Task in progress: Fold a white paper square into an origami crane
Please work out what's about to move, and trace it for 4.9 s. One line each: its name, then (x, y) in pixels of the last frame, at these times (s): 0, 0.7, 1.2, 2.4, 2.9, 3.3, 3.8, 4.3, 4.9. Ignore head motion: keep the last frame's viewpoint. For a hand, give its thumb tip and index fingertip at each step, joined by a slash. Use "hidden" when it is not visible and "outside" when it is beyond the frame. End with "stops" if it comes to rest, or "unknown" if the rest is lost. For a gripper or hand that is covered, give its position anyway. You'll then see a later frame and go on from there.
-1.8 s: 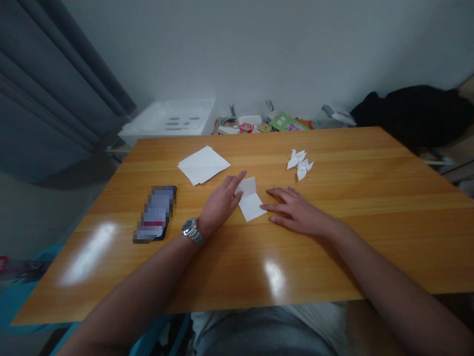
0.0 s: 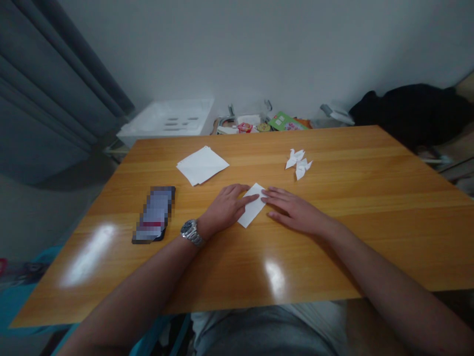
left hand: (243, 206)/(259, 196) (254, 212)/(257, 201) (252, 211)/(258, 202) (257, 207)/(257, 201) (257, 209)/(258, 203) (263, 211)/(258, 201) (261, 211)/(262, 204) (262, 218)/(266, 210) (263, 226)/(269, 215)
right hand: (270, 214)/(260, 199) (270, 213)/(263, 202) (276, 208)/(266, 202) (276, 208)/(269, 201) (274, 203)/(271, 206) (271, 204)/(271, 206) (272, 205)/(271, 207) (272, 197)/(272, 199) (272, 196)/(273, 197)

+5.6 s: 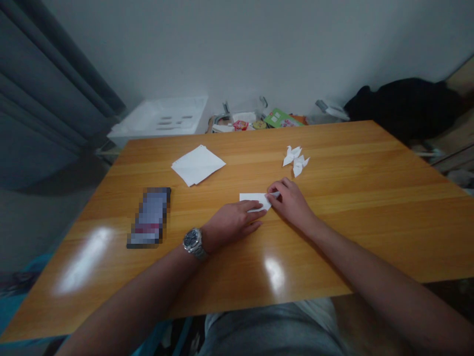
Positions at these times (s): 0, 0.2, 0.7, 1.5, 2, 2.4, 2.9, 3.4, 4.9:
left hand: (260, 223)/(267, 213) (255, 220)/(266, 213) (251, 219)/(267, 212) (257, 220)/(268, 213) (259, 222)/(268, 212) (259, 221)/(268, 210) (260, 222)/(268, 208) stops
right hand: (269, 194)/(269, 195) (269, 194)/(269, 194) (269, 194)/(270, 194) (269, 194)/(270, 194) (269, 194)/(269, 194) (269, 193)/(269, 194) (273, 196)/(266, 187) (274, 219)/(265, 208) (277, 215)/(268, 201)

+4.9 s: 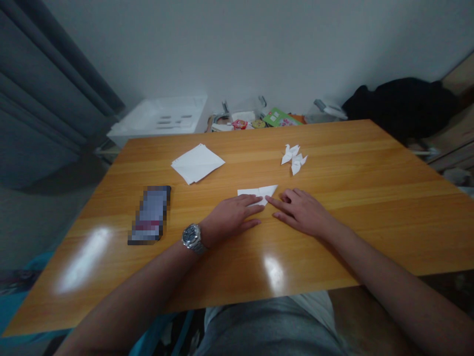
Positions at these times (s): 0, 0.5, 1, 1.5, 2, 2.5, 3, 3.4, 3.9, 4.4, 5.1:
right hand: (276, 213)/(267, 199) (279, 208)/(268, 195) (278, 207)/(267, 196) (286, 195)/(280, 185) (281, 205)/(272, 191) (275, 223)/(265, 199) (287, 197)/(278, 185) (287, 198)/(278, 183) (277, 212)/(268, 196) (275, 220)/(265, 200) (284, 196)/(278, 184)

